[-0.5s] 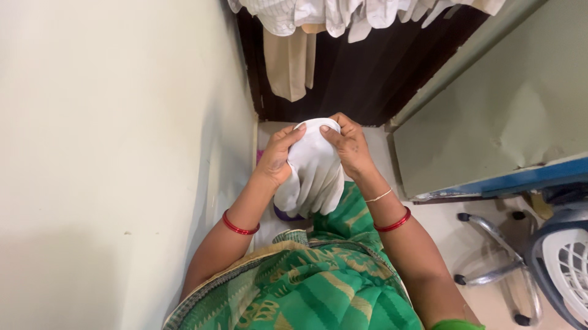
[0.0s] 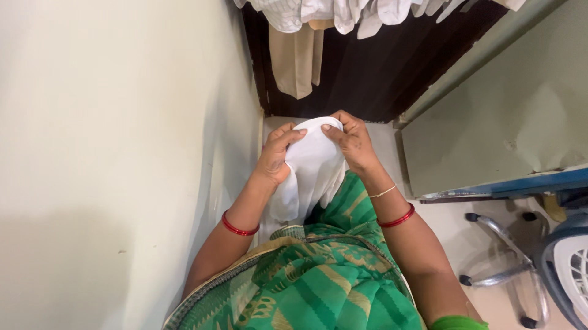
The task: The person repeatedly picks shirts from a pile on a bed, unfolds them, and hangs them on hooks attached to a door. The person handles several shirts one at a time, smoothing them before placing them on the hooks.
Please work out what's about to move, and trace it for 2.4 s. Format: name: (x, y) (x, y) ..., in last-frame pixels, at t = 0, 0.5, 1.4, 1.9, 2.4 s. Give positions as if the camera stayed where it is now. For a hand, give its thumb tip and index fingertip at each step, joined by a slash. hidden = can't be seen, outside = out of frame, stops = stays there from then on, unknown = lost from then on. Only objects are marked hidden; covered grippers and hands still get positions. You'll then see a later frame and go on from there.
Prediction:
white shirt: (311, 170) (330, 164) (401, 75) (423, 42) (425, 57)
left hand: (302, 131)/(302, 132) (338, 141)/(332, 111) (402, 64)/(409, 38) (425, 39)/(427, 42) (428, 39)/(434, 30)
right hand: (323, 126)/(323, 129) (345, 122)/(345, 123) (421, 46)/(422, 46) (435, 20)/(434, 21) (452, 15)/(452, 16)

